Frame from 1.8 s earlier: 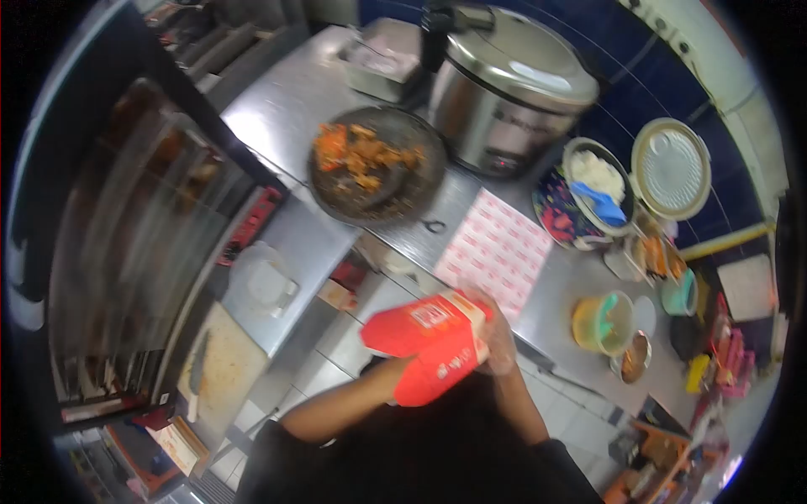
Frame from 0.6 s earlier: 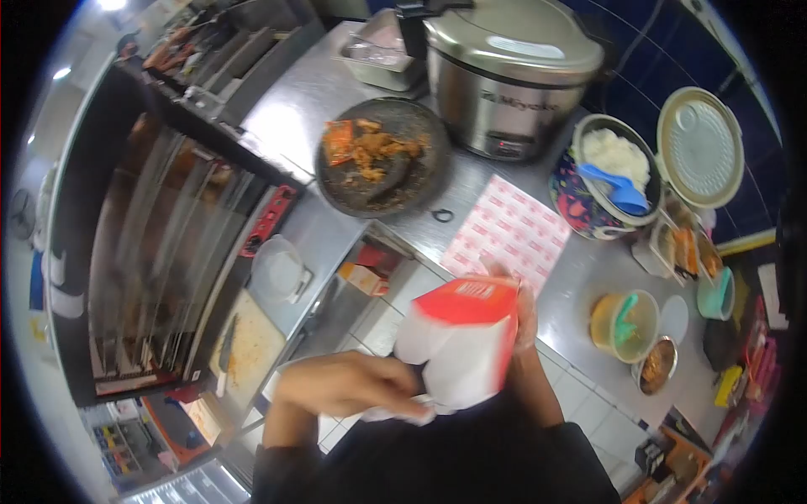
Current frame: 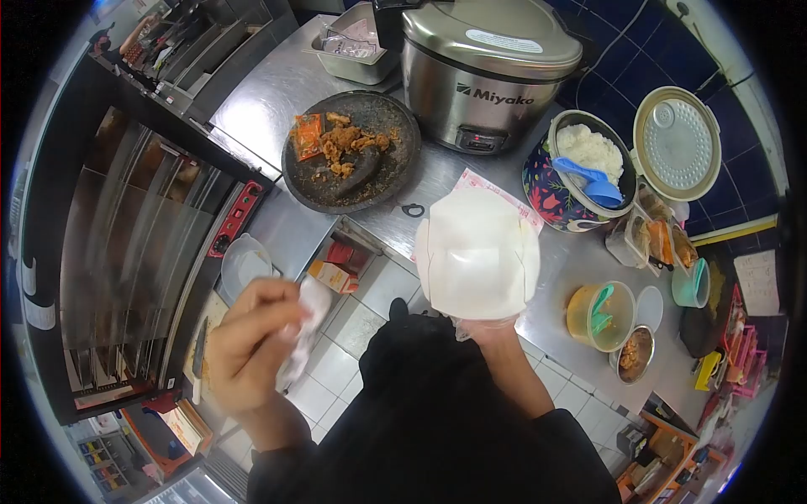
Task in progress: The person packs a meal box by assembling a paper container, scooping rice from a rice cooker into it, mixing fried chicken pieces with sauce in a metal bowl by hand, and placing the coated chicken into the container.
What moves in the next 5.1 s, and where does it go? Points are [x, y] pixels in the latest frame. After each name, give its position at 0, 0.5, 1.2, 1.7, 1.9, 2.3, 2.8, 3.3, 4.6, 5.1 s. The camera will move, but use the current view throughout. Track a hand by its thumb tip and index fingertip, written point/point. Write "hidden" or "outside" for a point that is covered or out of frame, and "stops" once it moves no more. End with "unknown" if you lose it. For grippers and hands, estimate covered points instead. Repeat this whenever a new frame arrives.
red and white paper meal box: [477, 256] [419, 280] [435, 270] [404, 292] [393, 292] [396, 290] [517, 261] [547, 248] [547, 228] [508, 236]
crumpled white tissue: [304, 328] hidden hidden hidden hidden hidden hidden hidden [449, 240] [449, 240]
blue rice scoop: [591, 181] [591, 181] [591, 181] [591, 181] [591, 181] [591, 181] [591, 181] [591, 181] [601, 180] [607, 188]
left hand: [297, 337]/[309, 319] [398, 301]/[396, 295] [397, 277]/[398, 266] [394, 241]/[416, 211] [393, 242]/[404, 229] [403, 247]/[432, 246] [519, 227]/[534, 213] [514, 183]/[500, 185] [587, 173]/[580, 165] [594, 184]/[594, 177]
right hand: [510, 252]/[474, 231] [460, 280]/[425, 274] [449, 277]/[403, 273] [441, 281]/[400, 277] [431, 288]/[398, 282] [452, 297]/[422, 284] [549, 289]/[532, 288] [574, 273]/[567, 269] [535, 258]/[573, 225] [576, 238]/[621, 241]

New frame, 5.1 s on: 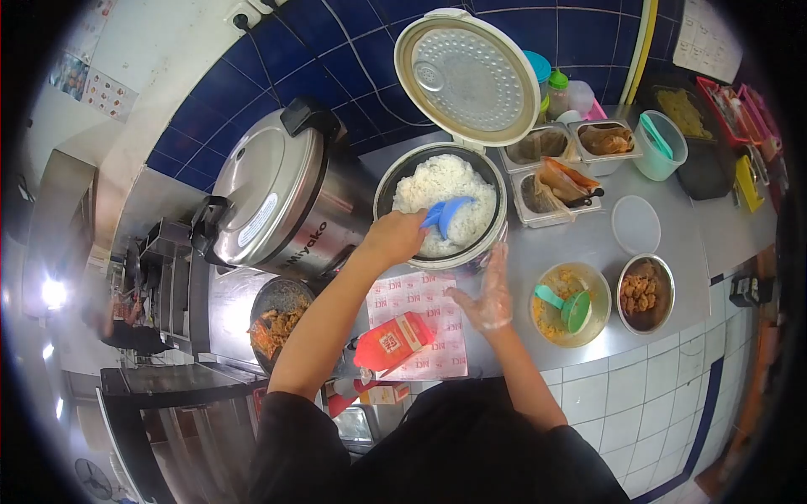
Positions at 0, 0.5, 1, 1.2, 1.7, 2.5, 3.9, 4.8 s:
red and white paper meal box: [393, 343] [393, 343] [379, 344] [407, 336] [469, 322] [473, 333] [467, 320] [467, 320]
blue rice scoop: [445, 214] [452, 227] [416, 201] [399, 200] [423, 304] [461, 315] [381, 321] [448, 189]
left hand: [425, 232]/[425, 219] [424, 235]/[434, 228] [389, 225]/[399, 216] [376, 231]/[388, 221] [399, 336]/[399, 307] [442, 339]/[446, 313] [344, 351]/[339, 326] [424, 208]/[424, 186]
right hand: [454, 290]/[502, 246] [461, 279]/[503, 243] [397, 352]/[363, 327] [421, 353]/[413, 311] [455, 340]/[493, 307] [491, 317]/[476, 307] [488, 307]/[486, 295] [466, 274]/[498, 238]

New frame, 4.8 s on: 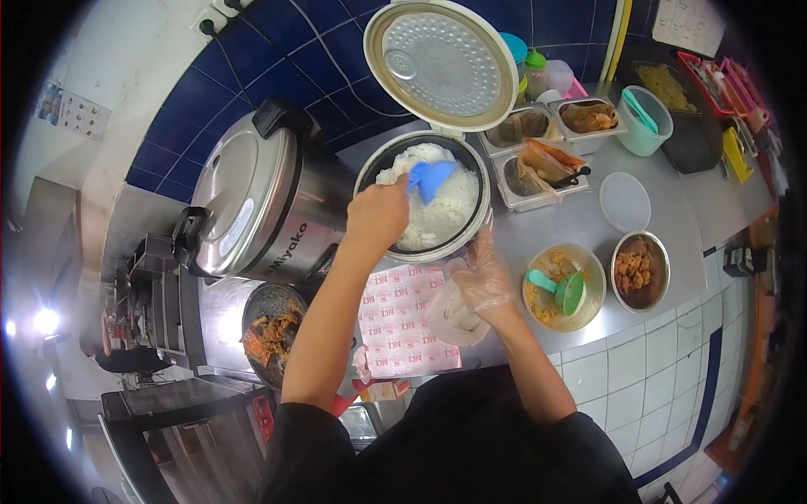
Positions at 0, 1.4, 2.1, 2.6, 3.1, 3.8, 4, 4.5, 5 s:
blue rice scoop: [427, 179] [424, 199] [437, 219] [411, 271] [457, 315] [464, 307] [454, 298] [456, 305] [448, 286]
left hand: [404, 201]/[403, 178] [405, 222]/[404, 201] [403, 228]/[413, 216] [368, 304]/[374, 279] [436, 344]/[428, 320] [433, 329]/[433, 303] [427, 317]/[432, 295] [432, 300]/[442, 290] [423, 303]/[425, 282]
right hand: [454, 265]/[483, 225] [473, 257]/[478, 234] [473, 257]/[479, 231] [523, 323]/[528, 290] [485, 337]/[509, 290] [456, 331]/[485, 275] [452, 332]/[488, 274] [451, 321]/[473, 264] [448, 321]/[470, 265]

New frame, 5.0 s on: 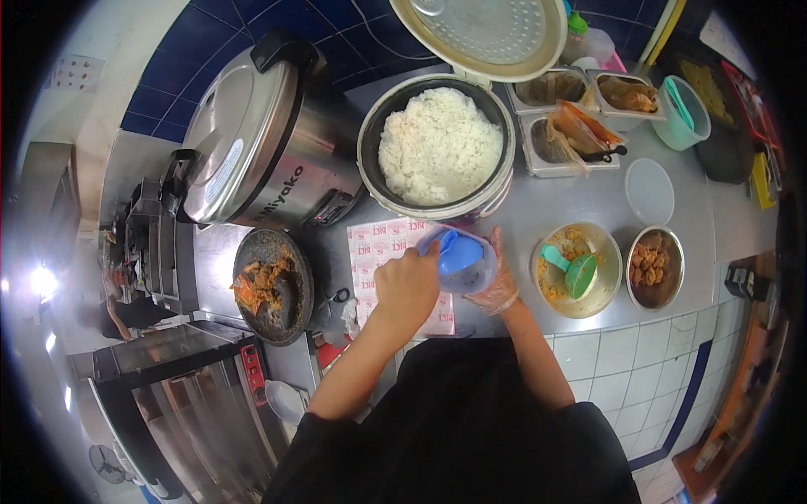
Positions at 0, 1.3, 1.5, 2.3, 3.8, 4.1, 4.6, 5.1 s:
blue rice scoop: [456, 252] [452, 136] [457, 155] [415, 247] [440, 172] stops
metal mixing bowl: [654, 267] [654, 267] [654, 267] [654, 267] [658, 271] [671, 286] [675, 293] [673, 310]
sauced fried chicken pieces: [648, 265] [648, 265] [648, 265] [648, 265] [658, 269] [667, 283] [667, 295] [669, 302]
left hand: [425, 267]/[430, 243] [431, 155]/[425, 140] [433, 167]/[431, 150] [386, 274]/[384, 244] [621, 294]/[616, 269] [649, 352]/[649, 340] [617, 355]/[614, 344] [543, 384]/[545, 371]
right hand: [450, 286]/[481, 229] [517, 328]/[526, 298] [518, 327]/[525, 299] [517, 323]/[524, 298] [672, 293]/[673, 284] [689, 297]/[692, 278] [694, 295]/[696, 279] [693, 322]/[698, 301]

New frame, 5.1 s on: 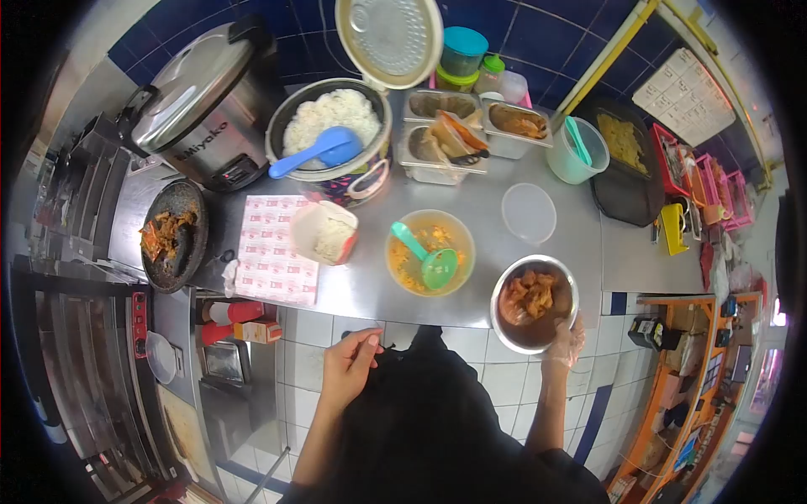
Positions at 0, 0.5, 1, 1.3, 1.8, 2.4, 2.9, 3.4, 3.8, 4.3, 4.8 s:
metal mixing bowl: [533, 304] [333, 343] [242, 325] [250, 287] [231, 290] [230, 253] [259, 216] [269, 207] [275, 207] [273, 208] [280, 210]
sauced fried chicken pieces: [528, 296] [340, 338] [251, 318] [260, 293] [249, 296] [238, 260] [273, 225] [286, 227] [296, 230] [310, 234] [322, 244]
left hand: [374, 338]/[380, 331] [241, 351]/[254, 344] [195, 344]/[208, 335] [196, 333]/[209, 330] [210, 311]/[208, 318] [205, 278]/[206, 286] [241, 245]/[241, 254] [255, 241]/[255, 252] [269, 244]/[266, 255] [268, 249]/[266, 258] [275, 249]/[271, 258]
right hand: [560, 322]/[568, 304] [386, 344]/[391, 320] [271, 297]/[264, 273] [276, 268]/[272, 246] [265, 262]/[266, 244] [247, 256]/[225, 235] [292, 217]/[274, 203] [301, 222]/[285, 212] [309, 228]/[295, 215] [316, 221]/[299, 210] [305, 227]/[302, 222]

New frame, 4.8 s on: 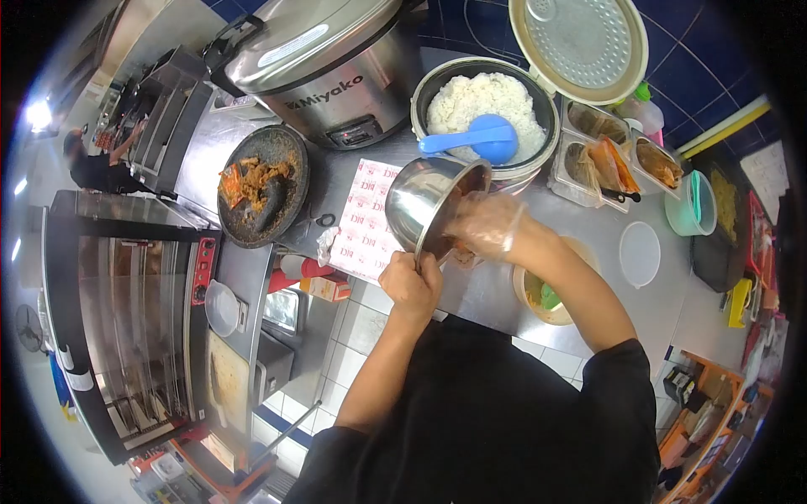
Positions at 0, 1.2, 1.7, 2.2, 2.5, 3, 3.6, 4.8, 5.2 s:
metal mixing bowl: [436, 207] [435, 206] [420, 207] [359, 225] [353, 262] [350, 282] [363, 295] [457, 366] [442, 360]
left hand: [419, 249]/[416, 261] [419, 250]/[415, 259] [397, 244]/[394, 252] [344, 256]/[337, 253] [330, 292]/[323, 289] [329, 303]/[329, 308] [340, 317]/[342, 326] [417, 369]/[411, 372] [419, 379]/[414, 375]
right hand: [460, 232]/[456, 225] [470, 234]/[464, 223] [491, 218]/[473, 207] [519, 248]/[525, 245] [496, 272]/[501, 271] [438, 257]/[431, 245] [369, 318]/[359, 314] [486, 453]/[496, 434] [500, 305]/[504, 302]

